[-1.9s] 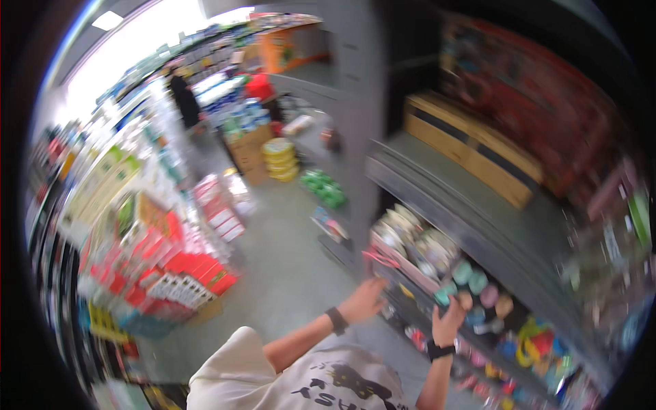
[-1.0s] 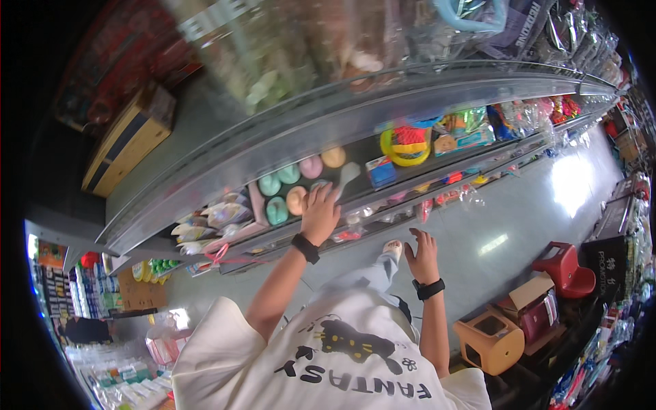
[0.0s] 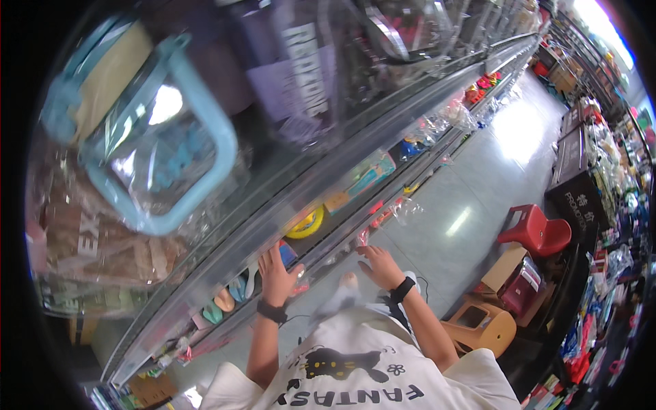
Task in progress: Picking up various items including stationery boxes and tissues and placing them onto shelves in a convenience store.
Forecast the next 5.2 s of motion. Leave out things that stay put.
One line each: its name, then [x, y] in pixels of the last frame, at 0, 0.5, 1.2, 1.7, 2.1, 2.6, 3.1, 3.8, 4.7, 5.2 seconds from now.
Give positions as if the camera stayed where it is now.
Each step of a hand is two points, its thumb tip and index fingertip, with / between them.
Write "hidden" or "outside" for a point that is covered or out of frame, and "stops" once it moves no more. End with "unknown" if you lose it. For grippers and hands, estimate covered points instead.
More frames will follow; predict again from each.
left hand: [299, 265]/[277, 232] [394, 249]/[392, 216] [478, 224]/[487, 205] [521, 183]/[525, 169] [526, 169]/[528, 157] [537, 143]/[537, 131] [531, 114]/[529, 104] [528, 70]/[525, 59] [520, 69]/[518, 61] [534, 117]/[530, 113]
right hand: [360, 261]/[358, 249] [408, 235]/[406, 224] [494, 243]/[497, 238] [533, 207]/[534, 202] [534, 190]/[533, 186] [543, 155]/[542, 152] [541, 122]/[540, 118] [532, 82]/[531, 76] [518, 62]/[516, 52] [519, 93]/[513, 88]

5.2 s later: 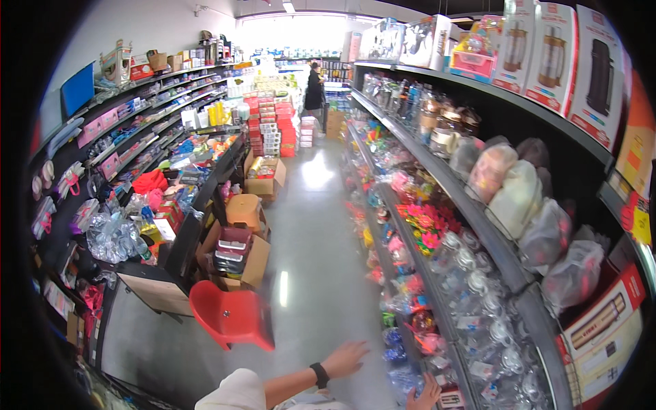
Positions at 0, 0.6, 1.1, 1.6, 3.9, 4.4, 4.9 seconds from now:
left hand: [358, 364]/[368, 349] [301, 323]/[299, 308] [311, 264]/[308, 252] [315, 242]/[313, 233] unknown
right hand: [416, 390]/[427, 378] [358, 311]/[360, 294] [361, 254]/[362, 240] [360, 231]/[359, 219] [319, 80]/[320, 79] [325, 81]/[325, 80] [299, 83]/[299, 82]

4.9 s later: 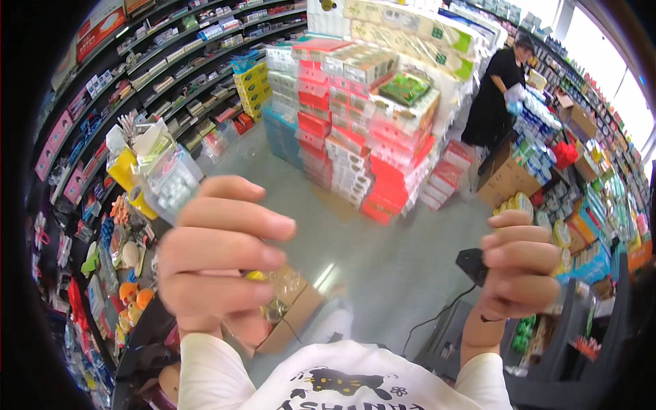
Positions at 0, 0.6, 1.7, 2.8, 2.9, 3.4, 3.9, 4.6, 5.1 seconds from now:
red tissue multipack: [321, 49] [321, 49] [321, 49] [336, 59] [335, 59] [339, 63] [338, 63] [342, 71] [345, 73]
left hand: [260, 347]/[254, 288] [293, 102]/[288, 87] [295, 58]/[296, 49] [309, 69]/[314, 58] [307, 70]/[310, 59] [308, 68]/[316, 59] [305, 62]/[314, 54] [311, 68]/[320, 62] [314, 62]/[319, 55]
right hand: [474, 313]/[494, 287] [361, 108]/[364, 87] [350, 78]/[354, 65] [322, 69]/[329, 58] [321, 68]/[328, 60] [321, 68]/[326, 67] [331, 66]/[336, 61] [329, 71]/[333, 70] [334, 73]/[340, 65]

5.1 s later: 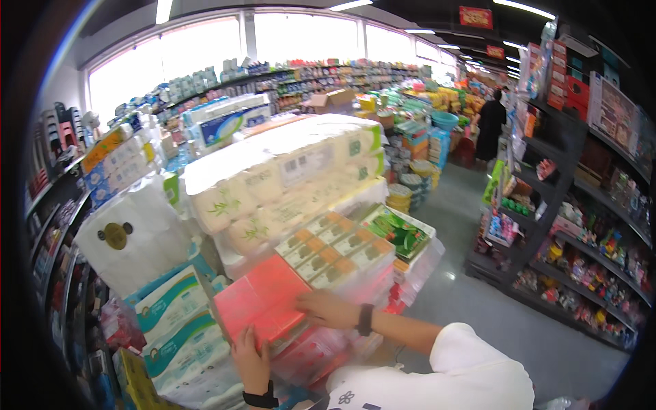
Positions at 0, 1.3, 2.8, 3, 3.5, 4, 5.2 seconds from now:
red tissue multipack: [262, 302] [276, 276] hidden hidden hidden hidden hidden
left hand: [264, 341]/[250, 325] outside outside outside outside unknown
right hand: [308, 317]/[296, 302] [459, 221]/[461, 216] outside outside [314, 398]/[315, 396] outside unknown

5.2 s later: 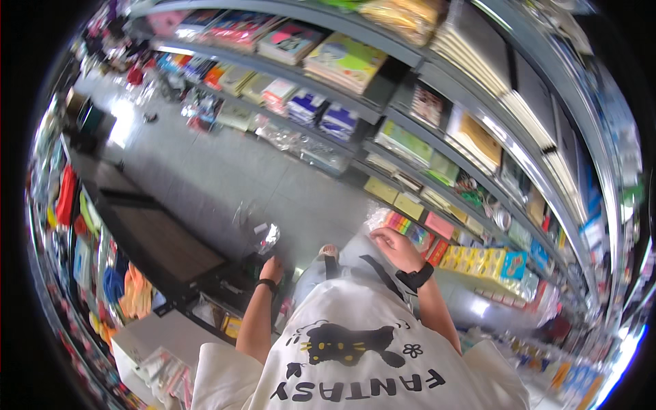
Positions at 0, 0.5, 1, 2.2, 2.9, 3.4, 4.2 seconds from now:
left hand: [279, 259]/[278, 258] [279, 254]/[277, 254] [290, 156]/[287, 154] [292, 129]/[295, 107] [297, 115]/[296, 95] [329, 79]/[325, 64] [261, 75]/[262, 62]
right hand: [376, 237]/[372, 231] [348, 162]/[352, 142] [363, 128]/[376, 139] [307, 136]/[316, 115] [344, 101]/[343, 70] [343, 105]/[341, 71] [284, 64]/[281, 51]

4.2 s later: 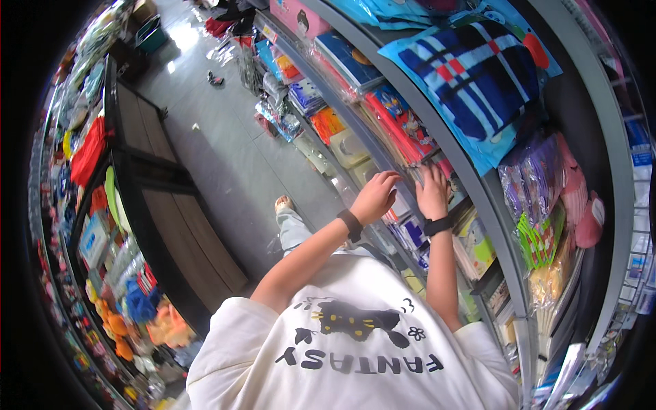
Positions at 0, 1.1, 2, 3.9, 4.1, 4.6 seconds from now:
left hand: [392, 188]/[400, 174] [322, 159]/[329, 148] [274, 140]/[278, 128] [108, 90]/[104, 88] [106, 88]/[101, 87] [105, 85]/[93, 86]
right hand: [416, 182]/[420, 163] [424, 172]/[440, 158] [411, 144]/[424, 118] [116, 77]/[113, 78] [116, 74]/[113, 76] [126, 45]/[123, 47]

